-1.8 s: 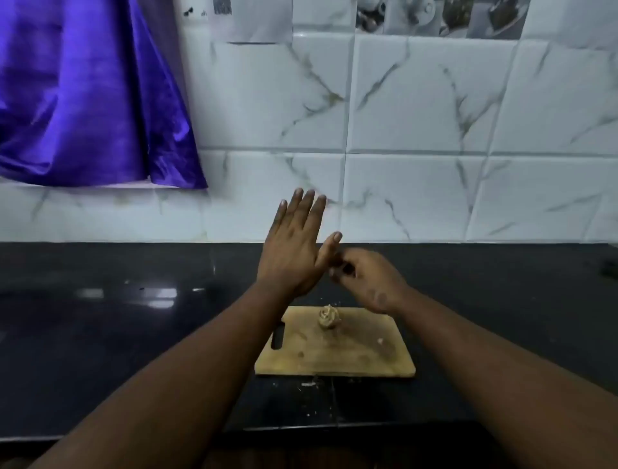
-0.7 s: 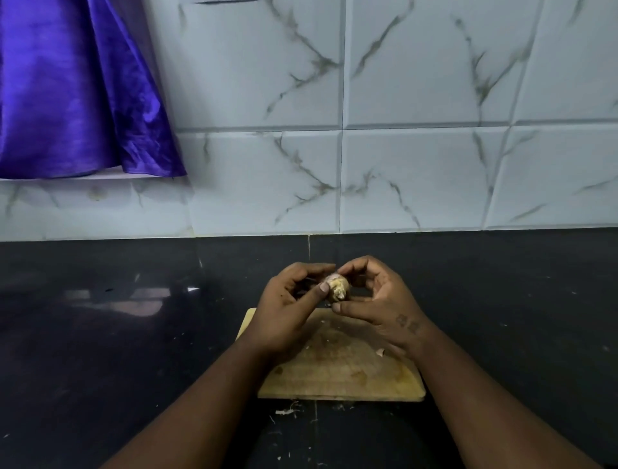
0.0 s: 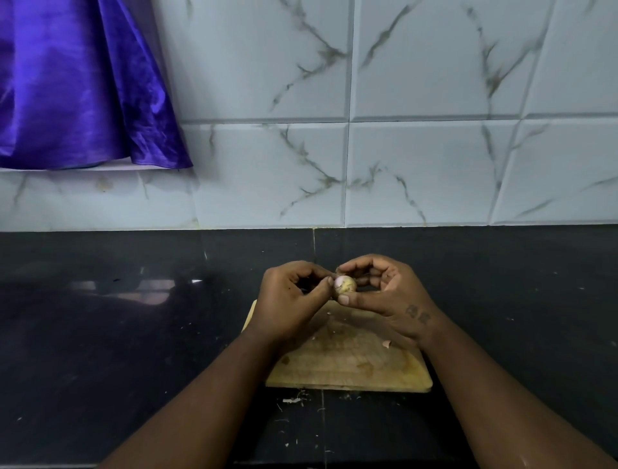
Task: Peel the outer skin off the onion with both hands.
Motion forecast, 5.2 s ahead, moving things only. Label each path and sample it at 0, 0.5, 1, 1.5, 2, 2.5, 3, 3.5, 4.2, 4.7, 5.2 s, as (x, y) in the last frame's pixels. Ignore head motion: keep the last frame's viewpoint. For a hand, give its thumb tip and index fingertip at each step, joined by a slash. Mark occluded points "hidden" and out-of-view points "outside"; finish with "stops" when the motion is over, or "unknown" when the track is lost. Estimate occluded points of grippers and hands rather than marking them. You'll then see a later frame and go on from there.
left hand: (329, 282)/(336, 280) (331, 280)/(334, 282) (328, 281)/(335, 279) (323, 276)/(331, 279) (330, 285)/(334, 283) (339, 298)/(335, 313) (346, 293)/(341, 284) (335, 283)/(338, 274) (332, 284)/(335, 280) (335, 285)/(339, 279) (337, 284)/(343, 279)
right hand: (340, 301)/(344, 272) (344, 300)/(341, 274) (343, 293)/(345, 272) (351, 278)/(345, 263) (350, 282)/(341, 281) (359, 271)/(349, 277) (351, 272)/(359, 277) (354, 272)/(355, 274) (349, 281)/(353, 282) stops

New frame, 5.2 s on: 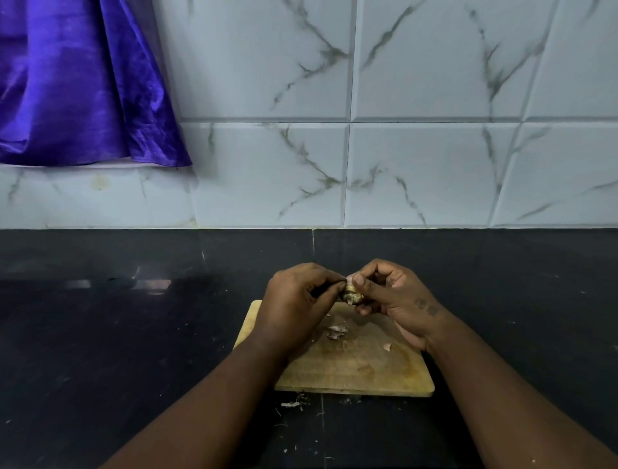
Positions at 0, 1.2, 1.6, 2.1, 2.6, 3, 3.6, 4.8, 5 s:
small purple onion: (352, 291) (353, 296) (354, 292) (352, 278) (346, 279) (348, 280) (349, 284) stops
right hand: (352, 281)/(355, 284) (355, 281)/(352, 289) (355, 273)/(352, 284) (362, 269)/(341, 269) (357, 274)/(341, 265) (356, 277)/(342, 267) (356, 280)/(341, 269) (352, 295)/(354, 273) (352, 301)/(356, 275)

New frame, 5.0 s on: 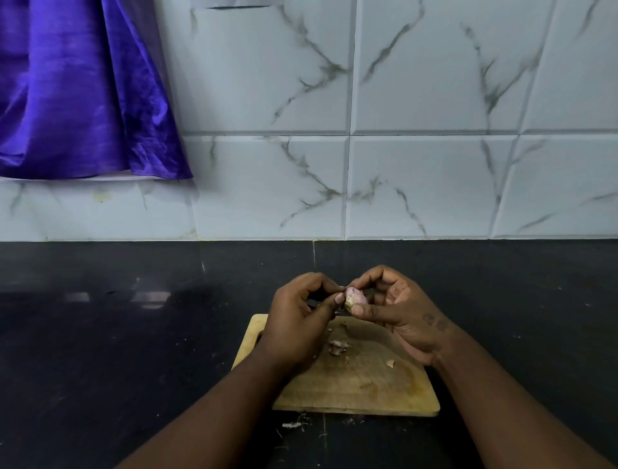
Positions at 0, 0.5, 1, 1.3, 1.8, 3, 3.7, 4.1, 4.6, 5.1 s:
small purple onion: (355, 300) (349, 306) (345, 302) (351, 302) (350, 304) (343, 299) (342, 301) (350, 300) stops
left hand: (339, 297)/(343, 298) (333, 293)/(341, 296) (321, 289)/(333, 286) (341, 297)/(344, 293) (343, 297)/(343, 294) (325, 285)/(334, 293) (324, 286)/(332, 294) (347, 296)/(346, 295) (333, 293)/(339, 294) (337, 293)/(343, 286)
right hand: (354, 316)/(357, 289) (349, 309)/(345, 292) (351, 318)/(346, 290) (353, 315)/(347, 290) (351, 306)/(342, 290) (350, 317)/(343, 284) (347, 312)/(342, 285) (353, 304)/(344, 287) (351, 306)/(345, 285) (352, 297)/(345, 292)

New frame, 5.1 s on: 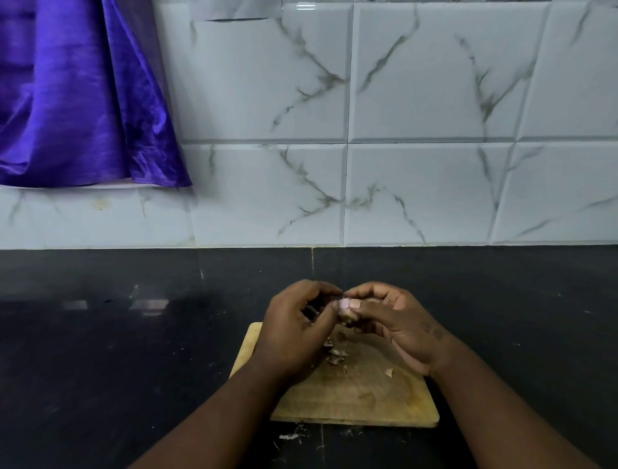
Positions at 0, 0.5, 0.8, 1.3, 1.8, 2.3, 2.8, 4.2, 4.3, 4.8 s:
left hand: (335, 301)/(341, 294) (339, 305)/(347, 296) (344, 304)/(346, 300) (333, 303)/(341, 301) (337, 302)/(340, 308) (342, 306)/(341, 309) (339, 302)/(344, 297) (339, 308)/(343, 307) stops
right hand: (350, 305)/(343, 300) (356, 296)/(344, 303) (354, 296)/(344, 305) (357, 294)/(349, 297) (352, 298)/(351, 301) (351, 300)/(349, 302) (355, 294)/(352, 295) stops

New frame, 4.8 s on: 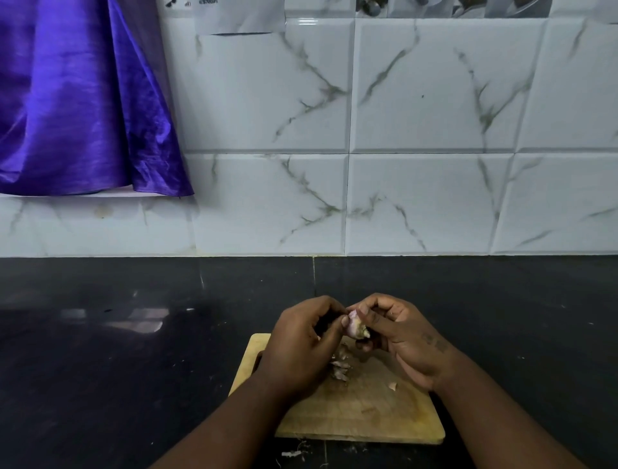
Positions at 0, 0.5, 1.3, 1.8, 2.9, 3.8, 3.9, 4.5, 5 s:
left hand: (344, 318)/(349, 321) (343, 319)/(349, 324) (333, 315)/(335, 326) (342, 325)/(331, 335) (327, 309)/(324, 318) (339, 315)/(342, 309) (338, 314)/(340, 310) (332, 313)/(343, 307) (334, 313)/(338, 309)
right hand: (357, 306)/(350, 316) (365, 298)/(348, 311) (360, 309)/(344, 311) (354, 311)/(349, 311) (349, 326)/(341, 311) (345, 330)/(345, 311) (345, 328)/(344, 309) stops

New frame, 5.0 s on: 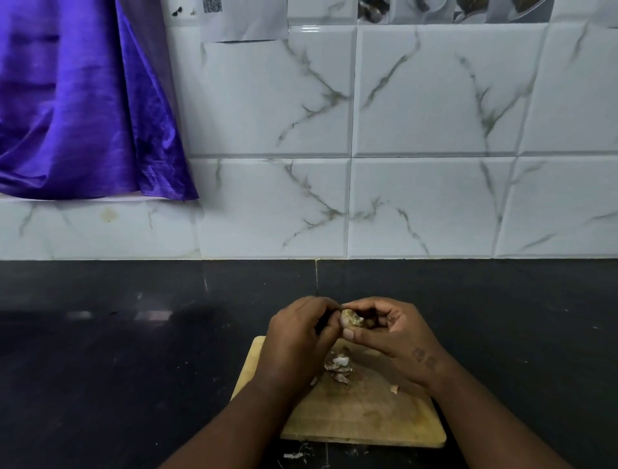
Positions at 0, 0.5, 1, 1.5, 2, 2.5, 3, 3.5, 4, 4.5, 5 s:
left hand: (336, 316)/(340, 312) (335, 314)/(342, 312) (335, 313)/(338, 312) (330, 326)/(334, 338) (341, 315)/(340, 303) (334, 317)/(342, 310) (335, 314)/(340, 315) (338, 313)/(342, 312) (339, 318)/(344, 313) (336, 315)/(342, 318) (324, 307)/(330, 313)
right hand: (346, 335)/(344, 309) (348, 330)/(347, 302) (346, 332)/(346, 306) (353, 326)/(350, 293) (349, 329)/(347, 299) (348, 331)/(345, 306) (347, 333)/(346, 305) (347, 333)/(348, 303) (347, 335)/(348, 304) (345, 336)/(346, 304) (347, 327)/(345, 299)

